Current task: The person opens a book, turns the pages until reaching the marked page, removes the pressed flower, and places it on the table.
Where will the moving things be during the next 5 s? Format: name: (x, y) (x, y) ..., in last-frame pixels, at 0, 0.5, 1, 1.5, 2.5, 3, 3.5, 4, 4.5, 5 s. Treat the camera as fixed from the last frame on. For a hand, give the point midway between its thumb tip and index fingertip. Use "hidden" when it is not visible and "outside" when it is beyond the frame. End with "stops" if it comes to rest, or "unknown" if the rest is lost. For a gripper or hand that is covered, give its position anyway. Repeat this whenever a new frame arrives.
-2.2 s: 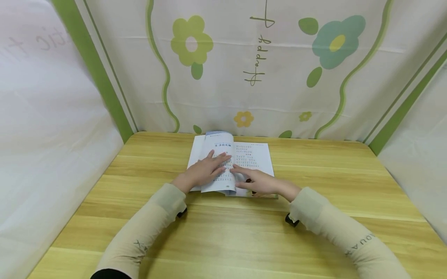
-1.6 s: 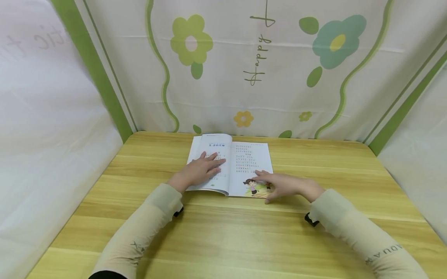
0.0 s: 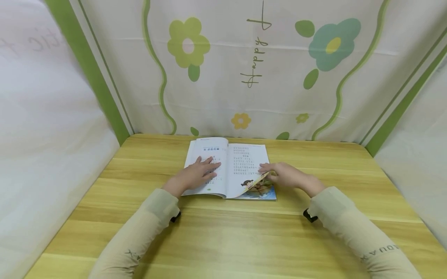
right hand: (263, 175) (257, 163) (259, 157) (239, 166) (227, 173) (224, 173) (225, 172) (237, 183) (254, 193) (259, 192)

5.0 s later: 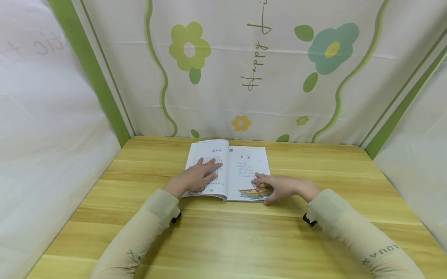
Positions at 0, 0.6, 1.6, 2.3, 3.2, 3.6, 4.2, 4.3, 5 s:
right hand: (259, 193) (265, 189) (258, 163) (246, 163) (232, 171) (227, 173) (225, 174) (228, 173) (249, 166)

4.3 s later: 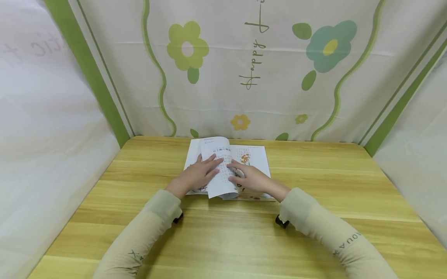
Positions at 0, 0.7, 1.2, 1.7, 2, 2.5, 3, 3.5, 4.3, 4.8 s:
orange pressed flower: (247, 162) (247, 162) (248, 162) (247, 162) (248, 162) (247, 163) (244, 163) (244, 159) (259, 152) (273, 150)
right hand: (227, 172) (248, 165) (255, 171) (255, 177) (256, 178) (257, 177) (255, 177) (255, 176) (265, 167) (278, 167)

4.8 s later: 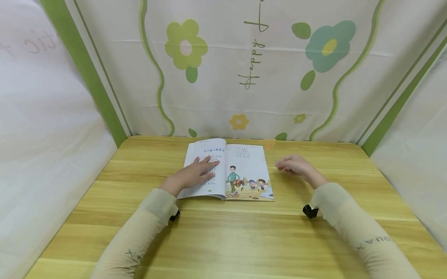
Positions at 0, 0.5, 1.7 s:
orange pressed flower: (272, 150) (284, 152) hidden
right hand: (277, 167) (289, 170) unknown

